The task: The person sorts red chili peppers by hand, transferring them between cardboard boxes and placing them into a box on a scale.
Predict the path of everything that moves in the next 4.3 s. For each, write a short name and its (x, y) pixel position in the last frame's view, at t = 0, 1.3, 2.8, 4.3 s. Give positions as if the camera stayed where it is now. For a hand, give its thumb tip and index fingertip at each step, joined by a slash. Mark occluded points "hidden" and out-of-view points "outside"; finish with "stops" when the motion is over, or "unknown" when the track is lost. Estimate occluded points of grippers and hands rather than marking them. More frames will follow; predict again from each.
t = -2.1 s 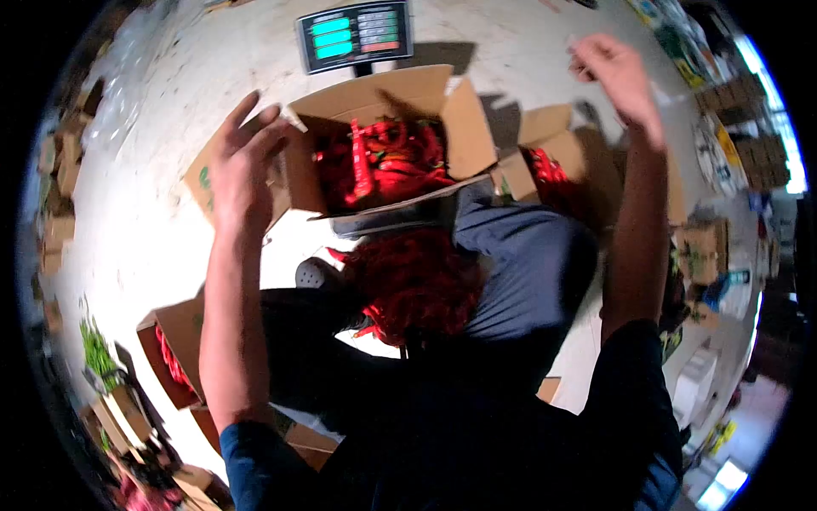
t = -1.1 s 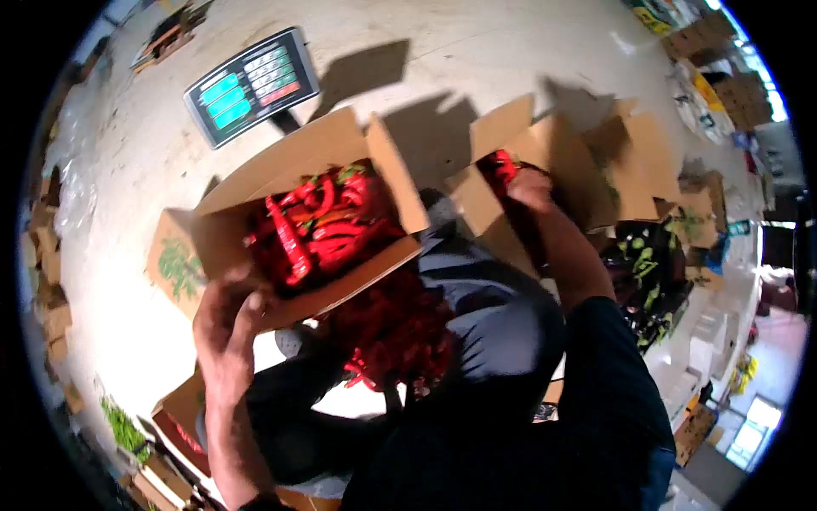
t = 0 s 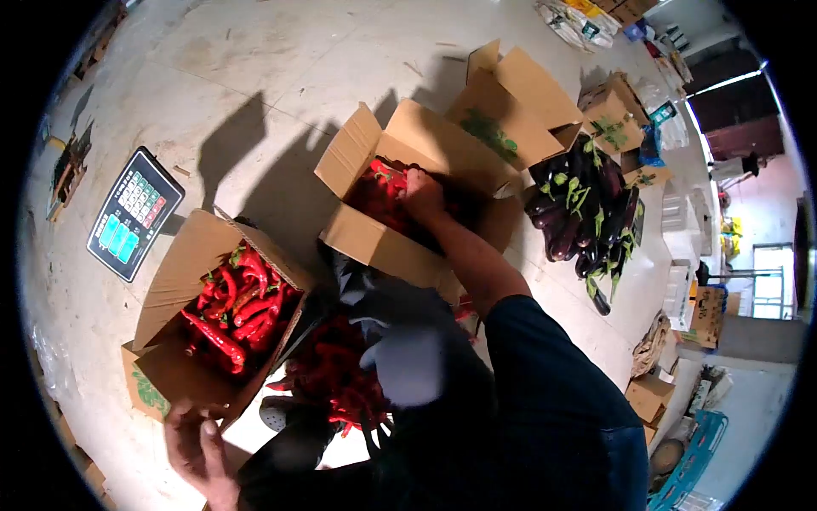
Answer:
curved red chili pepper: hidden (425, 192) (411, 203) (194, 440)
right hand: (404, 187)/(410, 179) (425, 217)/(437, 200) (412, 224)/(419, 202) (139, 422)/(125, 395)

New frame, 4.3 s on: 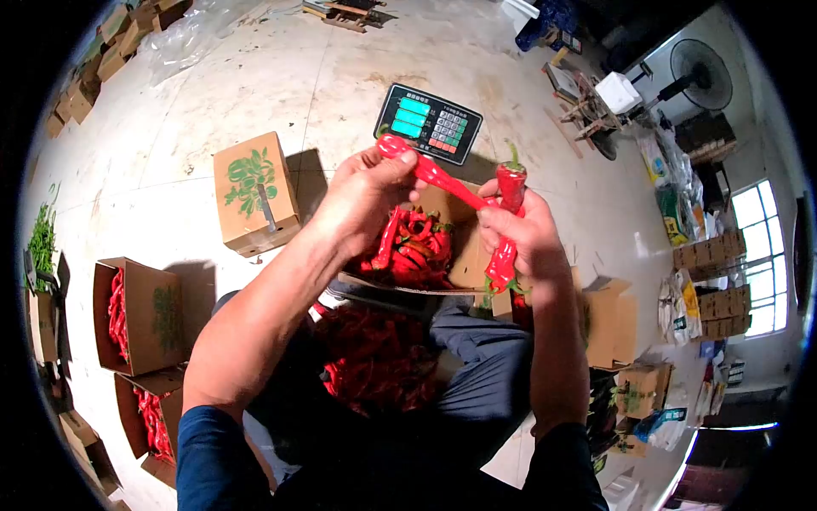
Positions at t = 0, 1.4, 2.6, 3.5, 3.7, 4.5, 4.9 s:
long red chili pepper: (434, 174) (451, 168) (461, 177) (457, 182) (437, 197) hidden hidden
thick red chili pepper with green stem: (511, 189) (532, 188) (545, 187) (542, 188) (542, 187) (505, 175) (503, 173)
curved red chili pepper: (502, 262) (500, 255) (507, 254) (509, 253) (511, 252) (472, 229) (457, 208)
left hand: (413, 157)/(418, 153) (428, 171)/(426, 151) (426, 180)/(427, 157) (421, 190)/(421, 170) (409, 200)/(413, 186) (496, 256)/(488, 245) (462, 257)/(464, 231)
right hand: (486, 213)/(481, 194) (504, 190)/(502, 184) (516, 192)/(514, 180) (514, 194)/(511, 179) (518, 192)/(512, 178) (475, 182)/(470, 164) (494, 163)/(469, 159)

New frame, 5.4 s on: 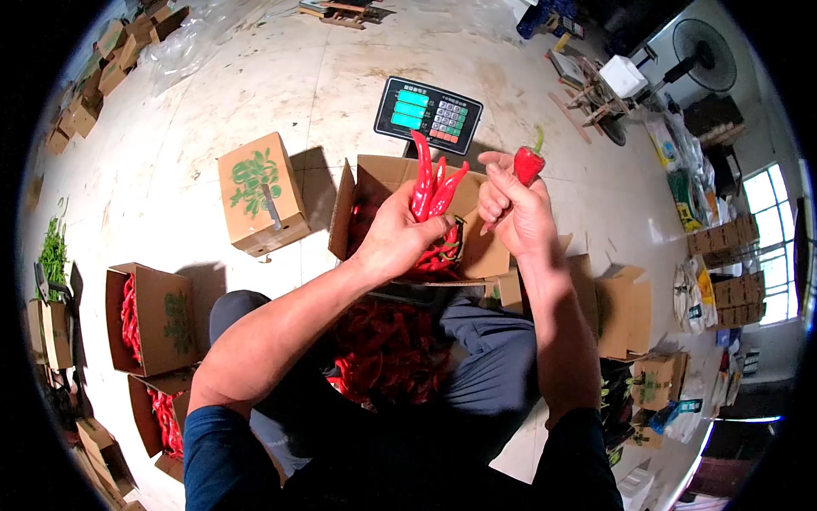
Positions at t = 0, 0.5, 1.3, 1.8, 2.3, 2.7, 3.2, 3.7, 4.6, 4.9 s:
thick red chili pepper with green stem: (523, 171) (507, 184) (498, 183) (484, 188) (485, 172) (484, 170) (485, 164) (492, 173) hidden hidden
small red chili pepper: (446, 193) (440, 184) (450, 203) (446, 199) (438, 185) (437, 185) (432, 177) (412, 161) (442, 180) (460, 189)
slender red chili pepper: (439, 176) (431, 171) (439, 183) (431, 183) (425, 175) (421, 175) (415, 170) (393, 160) (423, 175) (417, 189)
curved red chili pepper: (423, 179) (416, 176) (422, 188) (416, 186) (409, 176) (406, 176) (399, 173) (377, 159) (403, 167) (400, 166)
left hand: (452, 220)/(444, 195) (447, 209)/(436, 189) (455, 236)/(449, 199) (453, 228)/(444, 196) (448, 216)/(441, 188) (446, 216)/(438, 187) (441, 202)/(434, 178) (421, 183)/(414, 168) (437, 198)/(440, 172) (427, 200)/(437, 176)
right hand: (500, 163)/(486, 162) (529, 151)/(479, 155) (512, 161)/(491, 154) (498, 164)/(486, 159) (505, 169)/(494, 144) (501, 166)/(493, 145) (497, 166)/(490, 150) (493, 169)/(494, 163) (452, 190)/(448, 188) (464, 176)/(456, 176)

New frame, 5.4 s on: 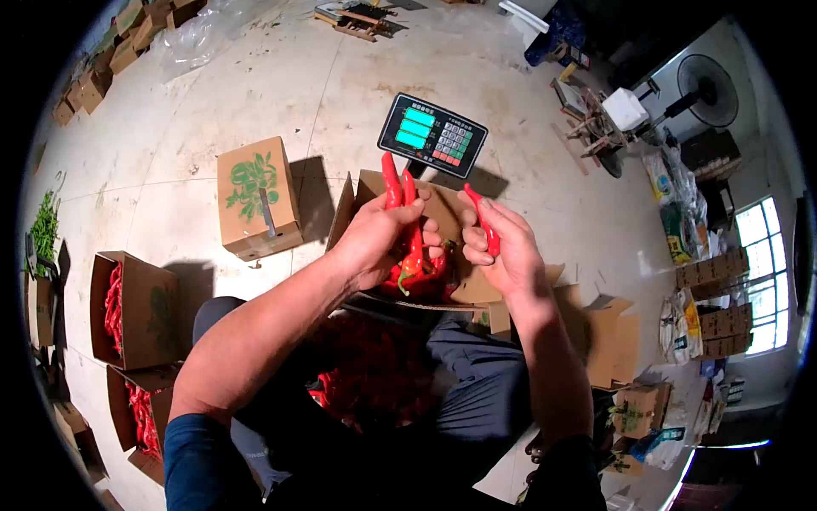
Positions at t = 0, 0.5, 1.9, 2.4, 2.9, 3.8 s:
small red chili pepper: (485, 220) (480, 228) (475, 234) hidden hidden hidden
slender red chili pepper: (411, 215) (416, 214) (441, 209) (467, 217) hidden hidden
curved red chili pepper: (392, 185) (394, 179) (393, 167) (414, 178) (447, 223) (473, 206)
left hand: (422, 204)/(429, 198) (430, 203)/(433, 195) (438, 205)/(443, 186) (439, 219)/(421, 200) (439, 262)/(435, 222) (441, 230)/(442, 207)
right hand: (491, 201)/(465, 197) (486, 201)/(464, 202) (448, 235)/(443, 230) (468, 226)/(465, 225) (472, 201)/(468, 205) (510, 200)/(505, 185)

